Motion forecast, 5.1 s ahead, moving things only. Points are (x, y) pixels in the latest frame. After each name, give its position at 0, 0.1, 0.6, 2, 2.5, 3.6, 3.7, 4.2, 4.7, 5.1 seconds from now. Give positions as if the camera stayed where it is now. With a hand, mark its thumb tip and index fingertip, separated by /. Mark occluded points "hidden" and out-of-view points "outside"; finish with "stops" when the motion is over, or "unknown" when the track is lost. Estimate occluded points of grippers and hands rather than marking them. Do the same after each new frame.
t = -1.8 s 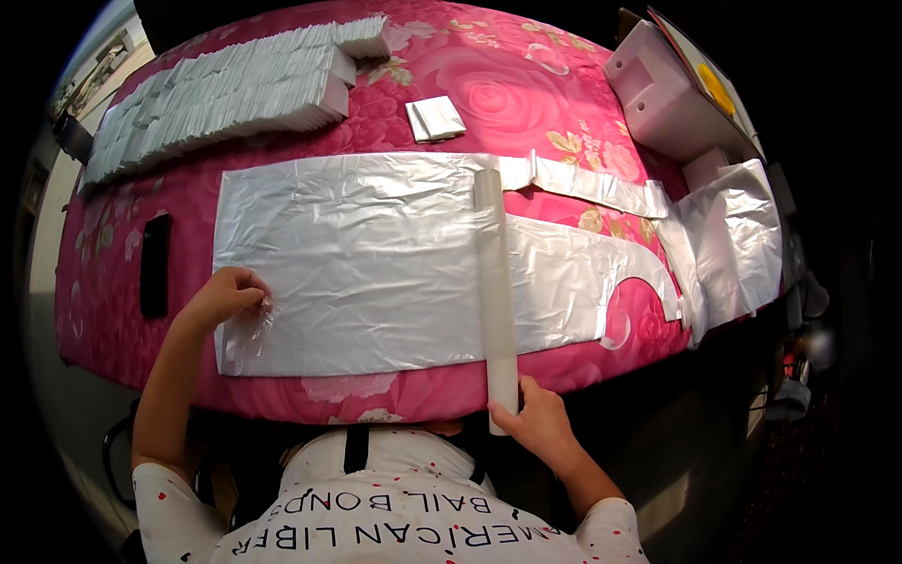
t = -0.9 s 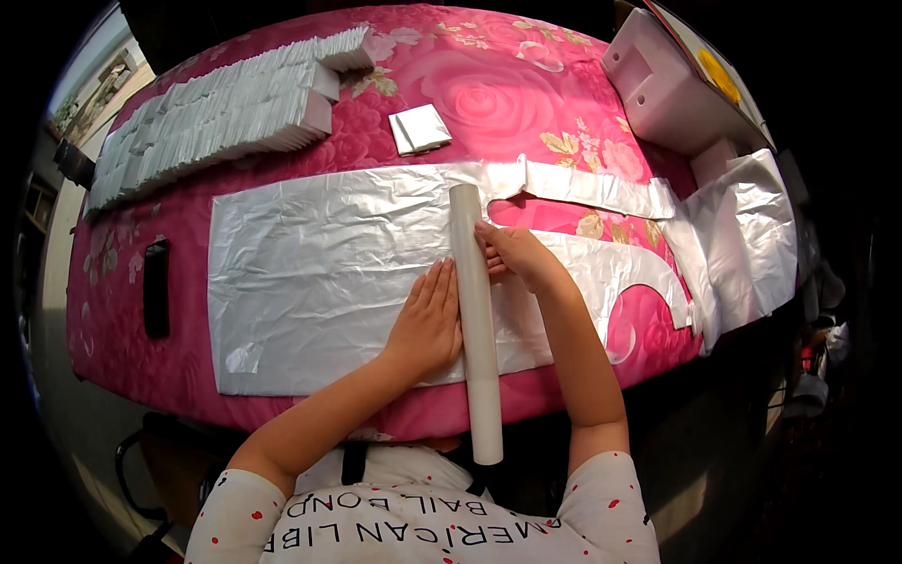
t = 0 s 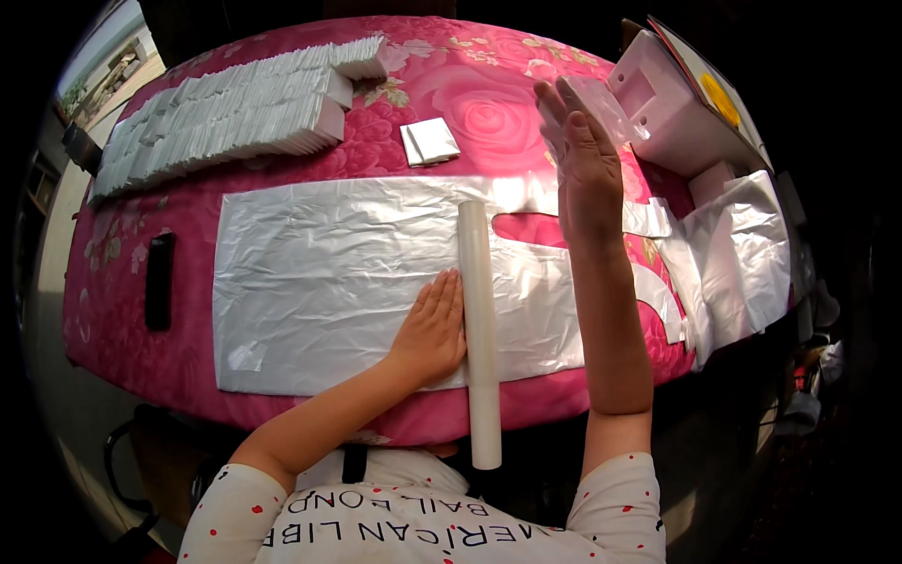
white plastic pipe: (479, 319) (479, 319) (479, 319) (483, 320) (432, 325) (354, 323) (355, 321) (361, 318) (295, 316) (249, 321)
translucent white plastic bag: (388, 279) (376, 274) (331, 271) (364, 282) (323, 299) (297, 306) (296, 301) (322, 284) (279, 281) (235, 262)
left hand: (463, 330)/(460, 283) (465, 329)/(461, 282) (476, 329)/(473, 281) (468, 326)/(466, 276) (300, 384)/(311, 347) (290, 380)/(291, 372) (287, 338)/(288, 330) (303, 321)/(306, 294) (238, 348)/(236, 315) (260, 425)/(226, 389)
right hand: (580, 120)/(550, 100) (362, 186)/(366, 199) (347, 323)/(309, 310) (492, 378)/(492, 328) (398, 414)/(382, 362) (382, 409)/(360, 363) (383, 411)/(360, 365) (387, 414)/(368, 367) (277, 407)/(255, 372) (229, 312)/(221, 275)

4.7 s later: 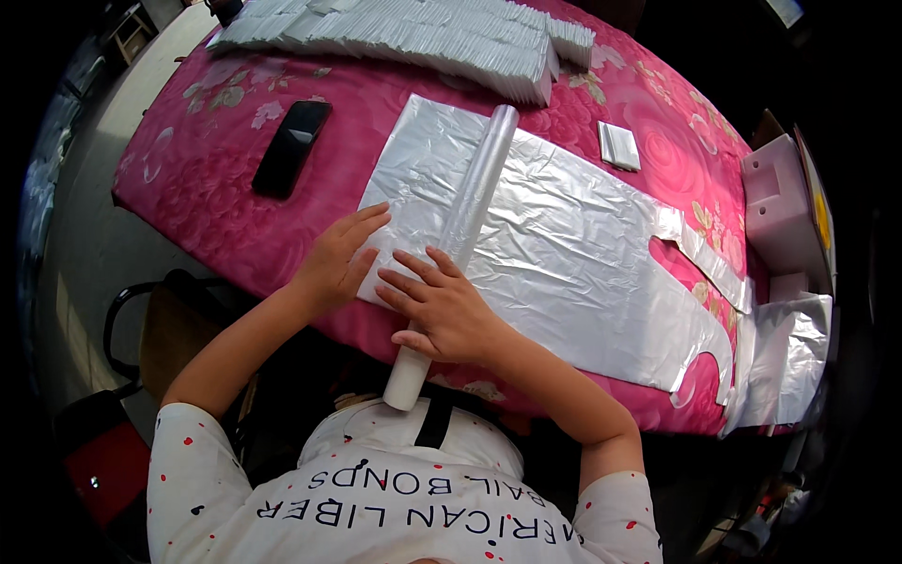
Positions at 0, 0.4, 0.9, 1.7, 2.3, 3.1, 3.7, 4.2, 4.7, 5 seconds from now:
white plastic pipe: (457, 245) (385, 231) (422, 245) (412, 336) (387, 373) (523, 302) (524, 309) (550, 330) (569, 206) (572, 212)
translucent white plastic bag: (458, 204) (401, 165) (447, 181) (458, 296) (569, 275) (538, 266) (523, 268) (524, 277) (519, 285) (517, 298)
left hand: (373, 254)/(384, 219) (353, 345)/(325, 293) (366, 387)/(405, 354) (356, 389)/(380, 404) (338, 420)/(349, 411) (475, 389)/(503, 332) (478, 416)/(505, 356) (467, 397)/(509, 363) (474, 393)/(511, 372) (463, 395)/(495, 379)
right hand: (396, 332)/(382, 287) (364, 214)/(370, 172) (416, 192)/(422, 177) (533, 222)/(526, 232) (655, 225)/(651, 230) (594, 205)/(590, 208) (530, 319)/(534, 285) (561, 343)/(566, 311) (567, 217)/(569, 187) (549, 304)/(527, 272)

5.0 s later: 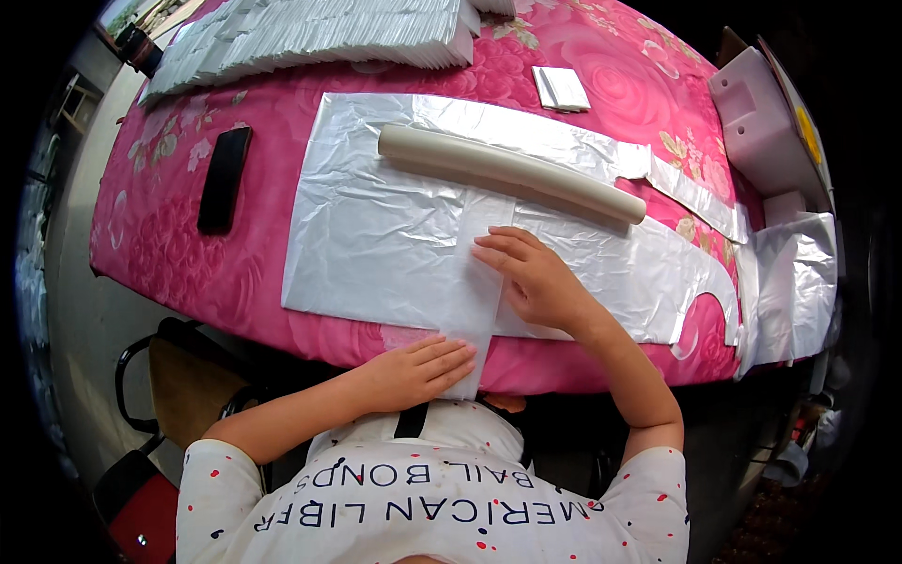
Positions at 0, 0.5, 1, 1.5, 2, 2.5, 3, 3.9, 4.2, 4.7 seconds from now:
translucent white plastic bag: (476, 275) (478, 277) (487, 231) (490, 230) (484, 265) (473, 260) (490, 258) hidden hidden (570, 94)
left hand: (441, 385)/(470, 364) (451, 377)/(473, 289) (480, 320)/(482, 254) (478, 306)/(483, 247) (454, 320)/(480, 293) (459, 279)/(442, 234) (495, 297)/(481, 224) (386, 375)/(400, 362) (367, 382)/(372, 377) (390, 367)/(398, 345)
right hand: (513, 275)/(479, 246) (498, 321)/(479, 302) (493, 263)/(497, 281) (498, 278)/(490, 240) (507, 292)/(488, 278) (492, 269)/(494, 276) (491, 262)/(497, 277) (403, 288)/(410, 232) (366, 377)/(348, 352) (580, 102)/(580, 102)

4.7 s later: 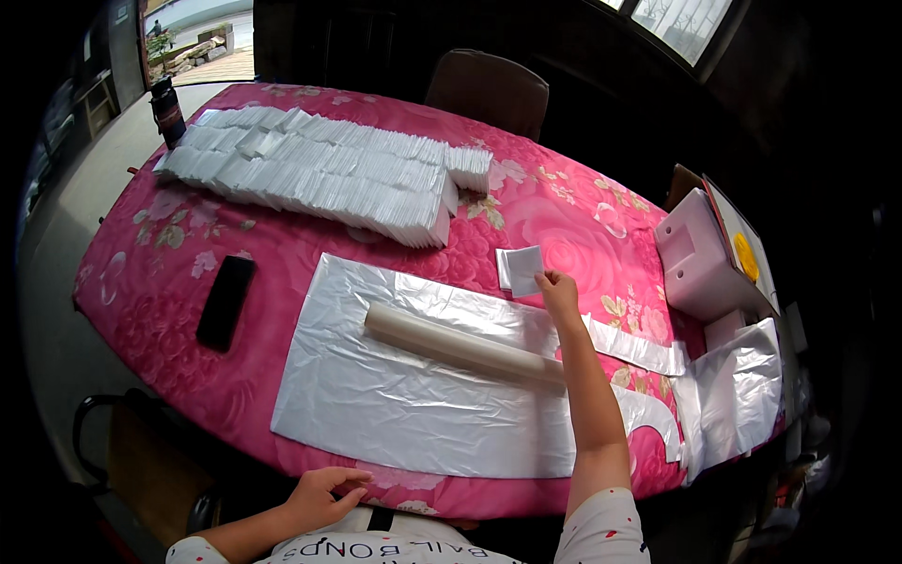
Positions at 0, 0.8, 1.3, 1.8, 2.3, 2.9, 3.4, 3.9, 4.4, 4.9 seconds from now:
white plastic pipe: (471, 348) (468, 403) (523, 420) (525, 423) (528, 422) (534, 426) stops
translucent white plastic bag: (444, 384) (444, 384) (472, 381) (469, 381) (482, 384) (464, 389) (445, 383) (451, 383) (438, 376) (440, 377)
left hand: (358, 493)/(366, 476) (471, 472)/(474, 420) (533, 481)/(538, 439) (538, 481)/(540, 439) (541, 480)/(548, 439) (406, 405)/(406, 410) (332, 369)/(337, 353) (507, 441)/(518, 403) stops
right hand: (532, 275)/(532, 274) (508, 465)/(508, 436) (660, 427)/(664, 420) (664, 429)/(667, 427) (640, 414)/(644, 411) (497, 507)/(525, 498) (505, 520)/(517, 516) (507, 513)/(519, 515) (569, 317)/(551, 318) (705, 307)/(694, 286)

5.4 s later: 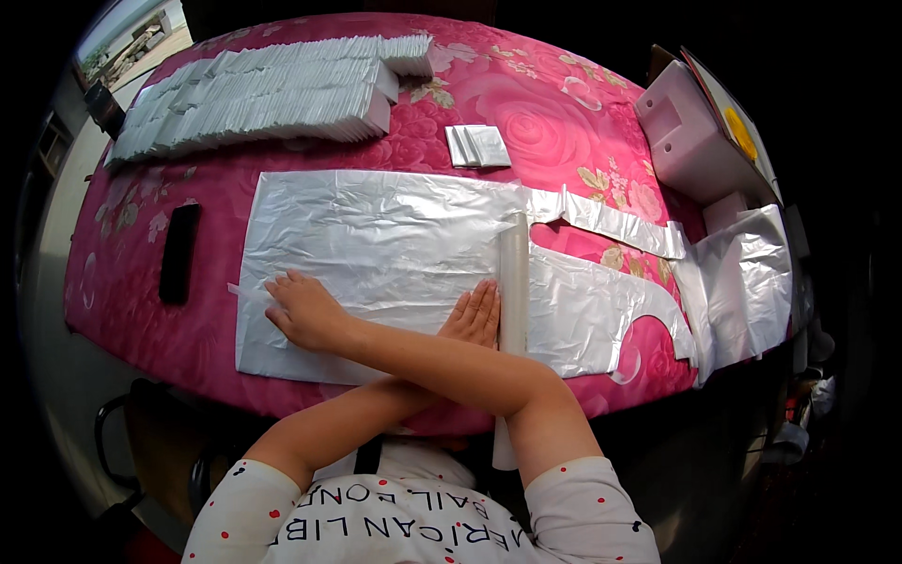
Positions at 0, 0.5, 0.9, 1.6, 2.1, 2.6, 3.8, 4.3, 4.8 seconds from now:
white plastic pipe: (513, 324) (513, 324) (500, 329) (306, 315) (252, 321) (304, 320) (321, 402) (318, 429) (372, 398)
translucent white plastic bag: (388, 271) (391, 272) (388, 265) (305, 277) (259, 255) (329, 245) (354, 342) (408, 318) (436, 315)
left hand: (493, 337)/(496, 295) (466, 226)/(482, 226) (451, 209)/(470, 226) (242, 369)/(256, 357) (277, 422)/(259, 380) (293, 445)/(306, 400) (292, 442)/(322, 457) (304, 458)/(322, 463) (360, 418)/(348, 385)
right hand: (270, 309)/(270, 280) (531, 333)/(532, 304) (513, 363)/(513, 319) (332, 328)/(313, 290) (235, 292)/(254, 234) (293, 255)/(315, 237) (403, 248)/(400, 253) (477, 229)/(476, 235) (518, 216)/(515, 220)

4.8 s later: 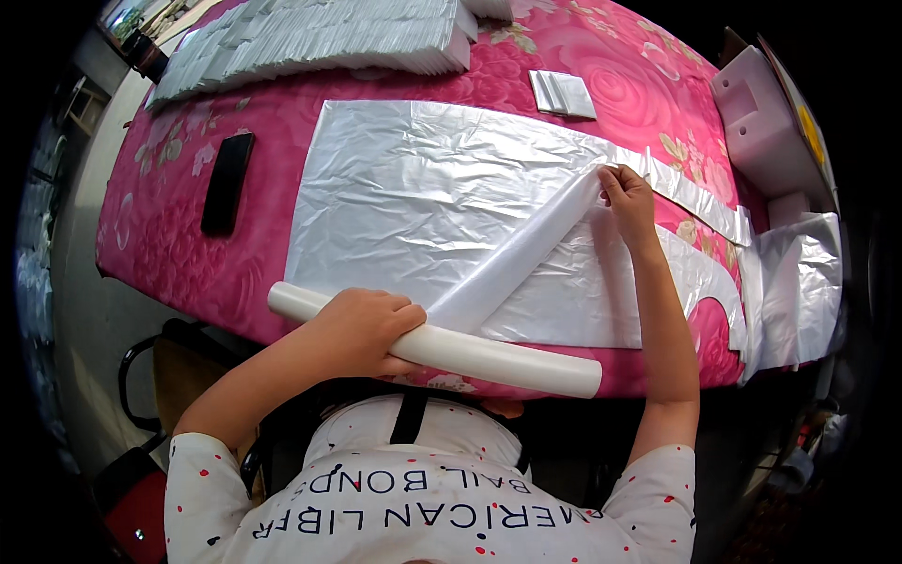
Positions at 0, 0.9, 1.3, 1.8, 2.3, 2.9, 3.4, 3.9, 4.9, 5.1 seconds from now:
white plastic pipe: (434, 348) (476, 282) (615, 213) (486, 282) (497, 166) stops
translucent white plastic bag: (507, 265) (488, 246) (486, 256) (484, 254) (481, 284) (479, 286) (487, 238) (484, 233) (474, 264) (470, 262)
left hand: (417, 370)/(409, 332) (459, 399)/(485, 341) (451, 407)/(491, 353) (467, 392)/(500, 365) (449, 390)/(477, 368) (448, 360)/(474, 295) (482, 324)/(479, 258) (468, 299)/(480, 249) (457, 293)/(438, 240) (457, 286)/(425, 227)
right hand: (602, 172)/(597, 176) (509, 289)/(512, 251) (622, 270)/(632, 230) (527, 290)/(503, 262) (527, 237)/(497, 206) (501, 324)/(484, 304) (496, 267)/(498, 285) (500, 280)/(490, 247) (490, 275)/(499, 285) (486, 267)/(502, 286)

